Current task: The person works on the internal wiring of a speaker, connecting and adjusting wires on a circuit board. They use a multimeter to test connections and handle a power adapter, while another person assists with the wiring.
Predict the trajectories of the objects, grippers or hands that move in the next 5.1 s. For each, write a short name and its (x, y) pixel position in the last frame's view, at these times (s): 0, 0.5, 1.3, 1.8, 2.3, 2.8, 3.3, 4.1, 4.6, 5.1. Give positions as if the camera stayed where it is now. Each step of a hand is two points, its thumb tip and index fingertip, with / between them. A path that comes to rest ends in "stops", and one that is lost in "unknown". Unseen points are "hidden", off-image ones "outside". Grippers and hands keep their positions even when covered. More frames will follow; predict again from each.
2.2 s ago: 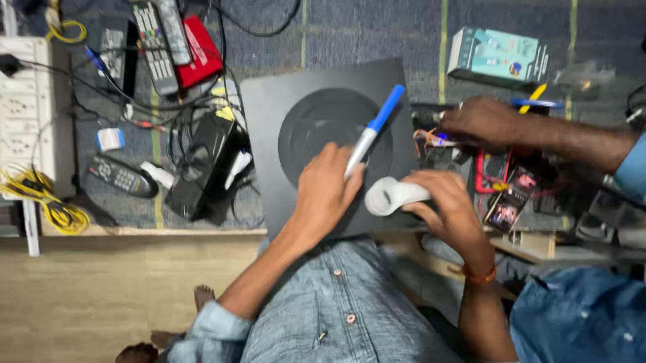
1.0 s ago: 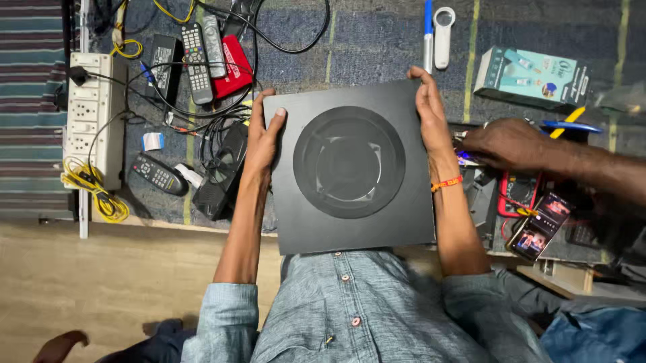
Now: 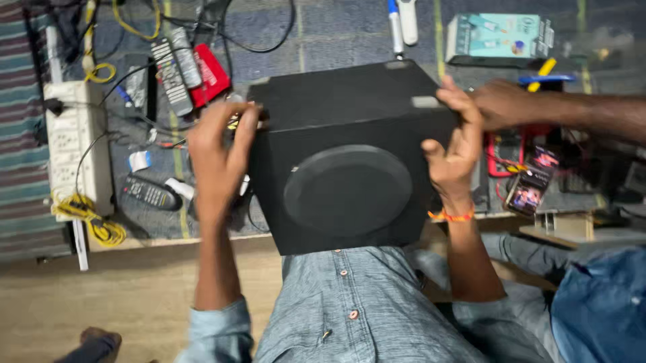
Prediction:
black subwoofer speaker box: (350, 161) (345, 168) (351, 163) (358, 162) (345, 146) (345, 150) stops
left hand: (255, 115)/(254, 108) (355, 61)/(331, 83) (371, 49)/(349, 83) (380, 48)/(358, 71) (371, 43)/(361, 74) (372, 46)/(362, 70) (374, 47)/(361, 71) (377, 44)/(359, 72) stops
right hand: (422, 149)/(448, 99) (428, 162)/(454, 113) (439, 169)/(466, 121) (449, 155)/(470, 113) (321, 233)/(315, 197) stops

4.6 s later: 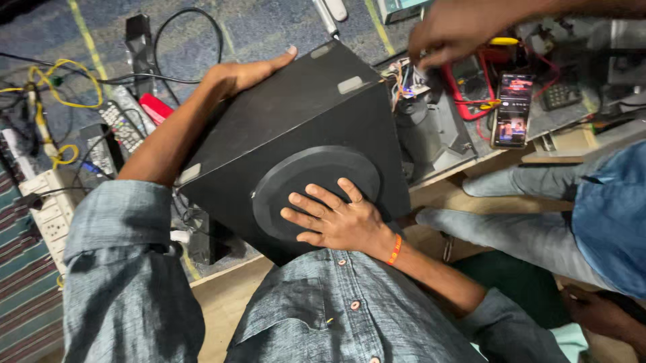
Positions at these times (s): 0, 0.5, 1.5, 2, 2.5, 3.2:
black subwoofer speaker box: (301, 156) (305, 157) (319, 167) (318, 169) (307, 146) (326, 132)
left hand: (294, 49)/(296, 80) (299, 50)/(295, 79) (298, 66)/(303, 80) (297, 67)/(300, 87) (320, 83)/(309, 86) (316, 94)/(305, 97)
right hand: (297, 235)/(282, 208) (299, 235)/(285, 209) (300, 243)/(298, 213) (297, 243)/(294, 214) (300, 204)/(283, 177) (316, 171)/(311, 162)

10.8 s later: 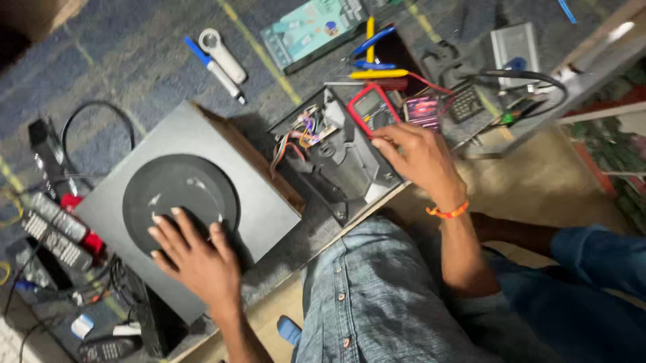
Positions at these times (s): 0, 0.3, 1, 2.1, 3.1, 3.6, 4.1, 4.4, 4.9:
small green circuit board with wires: (320, 133) (320, 133) (320, 133) (320, 133) (320, 133) (320, 133) (320, 133) (294, 165) (292, 163)
left hand: (210, 220)/(168, 205) (193, 196)/(146, 180) (162, 219)/(127, 214) (177, 200)/(139, 195) (151, 238)/(118, 236) (148, 241)/(122, 239) (268, 243)/(263, 238) (304, 213)/(301, 209) (297, 200)/(294, 196)
right hand: (376, 141)/(378, 132) (383, 142)/(383, 133) (573, 70)/(571, 70) (546, 69)/(545, 67) (510, 70)/(511, 63) unknown

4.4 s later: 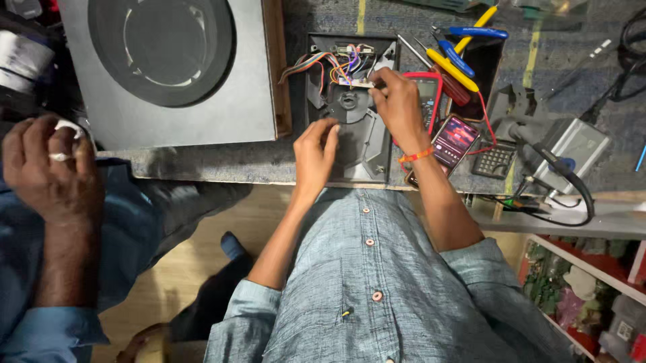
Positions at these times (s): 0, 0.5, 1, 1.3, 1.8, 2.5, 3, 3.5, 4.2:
small green circuit board with wires: (357, 84) (359, 80) (355, 60) (353, 57) (357, 66) (350, 63) (349, 59) (349, 62) (350, 72)
left hand: (335, 126)/(335, 121) (336, 113)/(335, 108) (336, 93)/(337, 88) (331, 82)/(328, 73) (339, 82)/(331, 71) (346, 83)/(333, 52) (344, 82)/(332, 51) (348, 84)/(336, 56) (351, 93)/(338, 61)
right hand: (372, 91)/(374, 81) (373, 81)/(374, 74) (369, 53)/(370, 48) (365, 42)/(365, 40) (370, 55)/(369, 51) (367, 60)/(364, 47) (370, 53)/(370, 40) (363, 74)/(376, 64) (358, 78)/(368, 72)

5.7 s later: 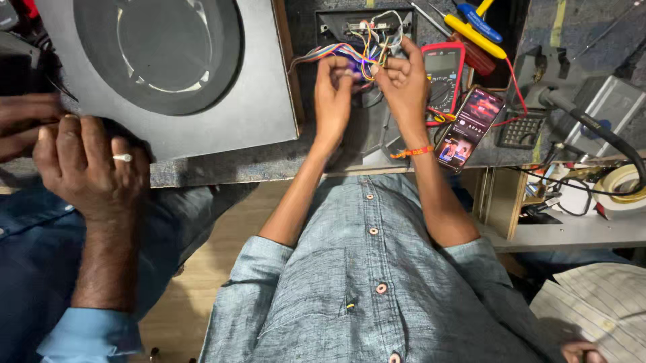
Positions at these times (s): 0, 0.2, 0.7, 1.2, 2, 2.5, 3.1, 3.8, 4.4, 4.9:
left hand: (349, 73)/(347, 61) (346, 63)/(345, 55) (340, 57)/(346, 53) (349, 51)/(351, 49) (347, 50)/(347, 47) (349, 49)/(352, 46) (354, 52)/(352, 45) (347, 49)/(350, 42) (348, 51)/(353, 40) (347, 46)/(350, 42)
right hand: (376, 69)/(402, 39) (376, 71)/(402, 40) (378, 64)/(388, 52) (382, 65)/(388, 54) (382, 68)/(391, 62) (382, 68)/(394, 55) (388, 64)/(405, 51) (386, 62)/(407, 51) (381, 63)/(394, 44) (377, 61)/(393, 51)

